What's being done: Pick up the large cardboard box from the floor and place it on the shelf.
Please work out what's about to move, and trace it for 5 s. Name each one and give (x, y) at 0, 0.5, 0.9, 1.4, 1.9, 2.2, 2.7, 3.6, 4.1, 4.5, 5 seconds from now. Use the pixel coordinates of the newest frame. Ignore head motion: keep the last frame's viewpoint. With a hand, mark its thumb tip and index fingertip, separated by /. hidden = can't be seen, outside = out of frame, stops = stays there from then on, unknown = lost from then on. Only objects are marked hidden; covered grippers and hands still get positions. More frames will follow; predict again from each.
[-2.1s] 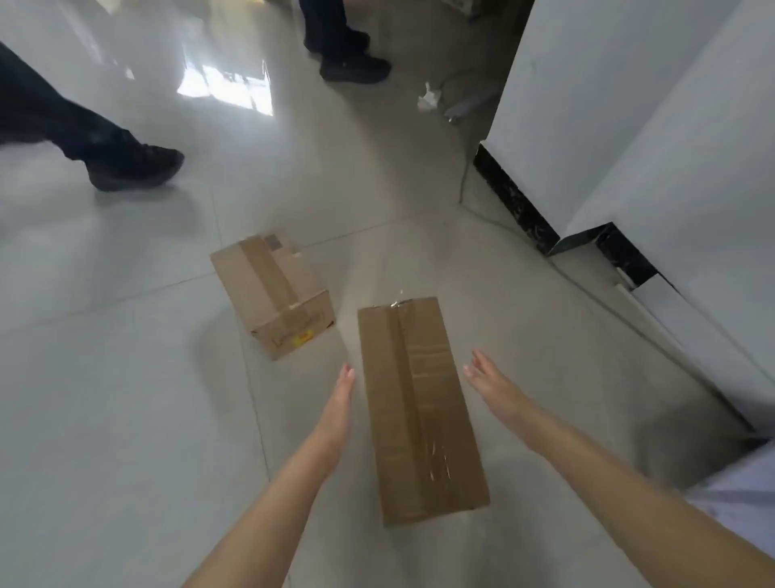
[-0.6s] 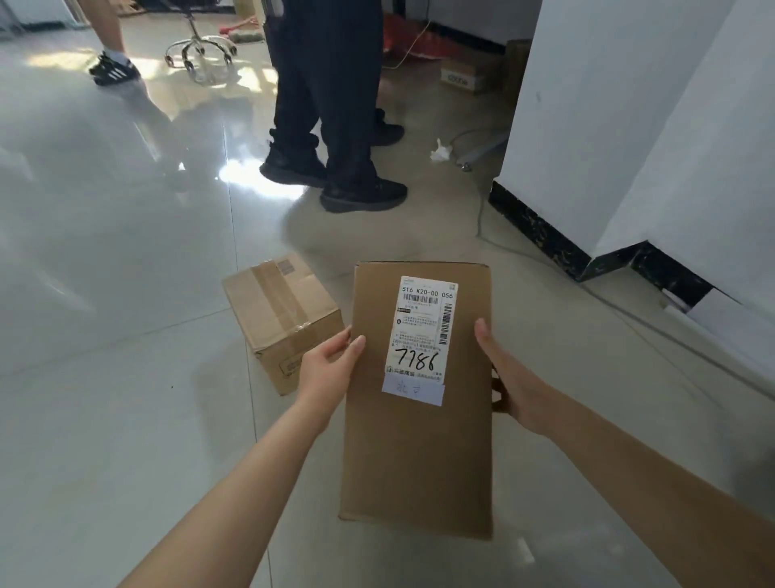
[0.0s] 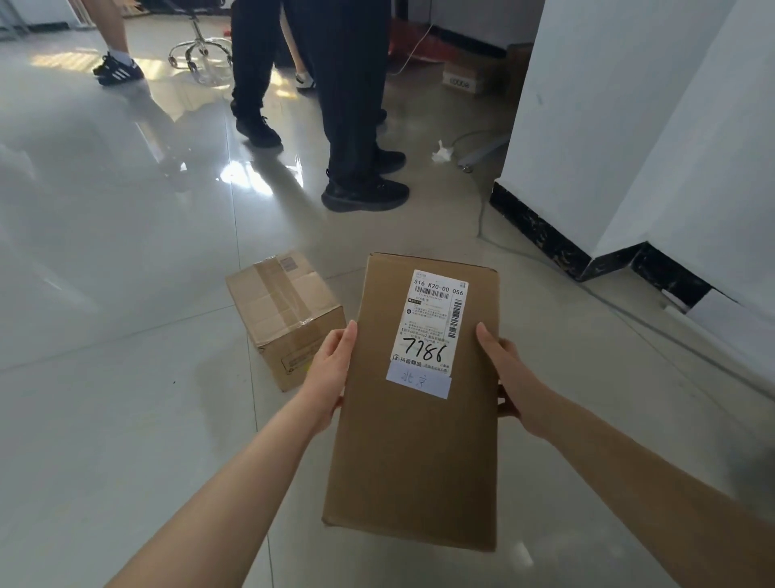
large brown cardboard box: (419, 400) (423, 347) (425, 314) (442, 215) (475, 65) hidden hidden hidden hidden hidden hidden
left hand: (359, 318)/(370, 338) (346, 302)/(368, 303) (341, 267)/(361, 285) (343, 141)/(371, 163) outside/(356, 23) unknown
right hand: (477, 323)/(479, 340) (496, 290)/(467, 299) (501, 253)/(463, 271) (540, 139)/(494, 172) outside/(540, 19) unknown

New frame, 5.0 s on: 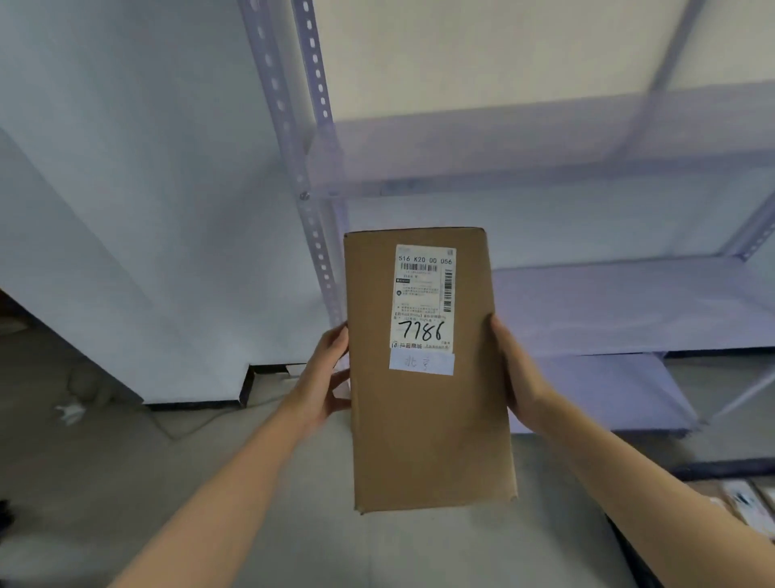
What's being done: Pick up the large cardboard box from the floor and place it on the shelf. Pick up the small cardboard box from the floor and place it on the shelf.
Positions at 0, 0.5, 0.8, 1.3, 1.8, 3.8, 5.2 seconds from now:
large brown cardboard box: (426, 369) (422, 432) (419, 419) (421, 400) (419, 293) (416, 104) hidden
left hand: (354, 325)/(363, 327) (359, 396)/(369, 392) (355, 385)/(365, 379) (356, 365)/(366, 363) (326, 229)/(345, 237) (342, 24)/(344, 57) unknown
right hand: (487, 316)/(458, 320) (471, 378)/(451, 381) (469, 367)/(447, 371) (471, 349)/(449, 356) (493, 217)/(461, 238) (482, 2)/(476, 45) unknown

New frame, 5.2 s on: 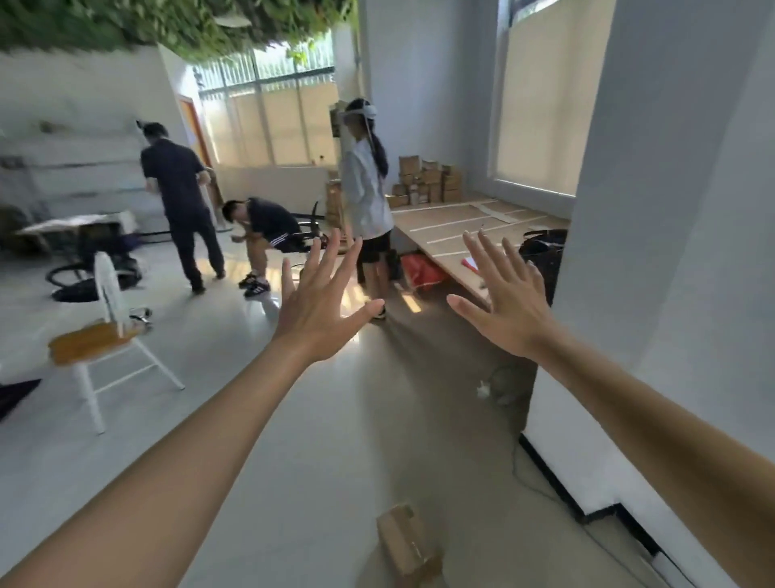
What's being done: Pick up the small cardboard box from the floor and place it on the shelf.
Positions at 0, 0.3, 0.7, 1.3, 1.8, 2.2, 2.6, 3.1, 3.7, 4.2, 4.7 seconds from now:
small cardboard box with orange-yellow tape: (409, 548) (409, 548) (409, 548) (409, 548) (409, 548) (408, 541) (396, 511) (395, 517) (397, 514) (396, 534) (395, 536)
left hand: (382, 297)/(357, 236) (310, 316)/(285, 261) (340, 352)/(319, 310) (357, 456)/(355, 452) (373, 520)/(370, 520) (383, 524)/(390, 525) (360, 487)/(370, 492) (377, 513)/(379, 503) (377, 511)/(376, 512) (382, 524)/(377, 519) (368, 527)/(361, 549)
right hand: (447, 293)/(463, 232) (369, 312)/(383, 257) (389, 346)/(395, 307) (413, 441)/(409, 438) (420, 502)/(421, 496) (418, 518)/(414, 521) (414, 480)/(407, 495) (408, 516)/(413, 504) (416, 526)/(416, 507) (413, 539)/(417, 531) (410, 511)/(414, 501)

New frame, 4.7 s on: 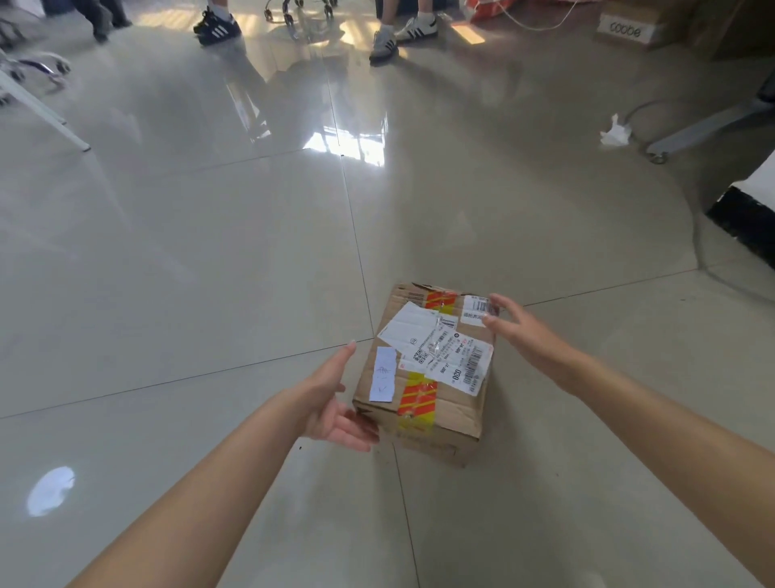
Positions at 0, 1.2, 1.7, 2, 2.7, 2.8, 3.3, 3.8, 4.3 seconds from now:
small cardboard box with orange-yellow tape: (430, 370) (457, 258) hidden hidden hidden hidden hidden hidden hidden
left hand: (359, 347)/(344, 390) (402, 280)/(374, 224) unknown
right hand: (476, 318)/(483, 298) (522, 266)/(556, 181) unknown

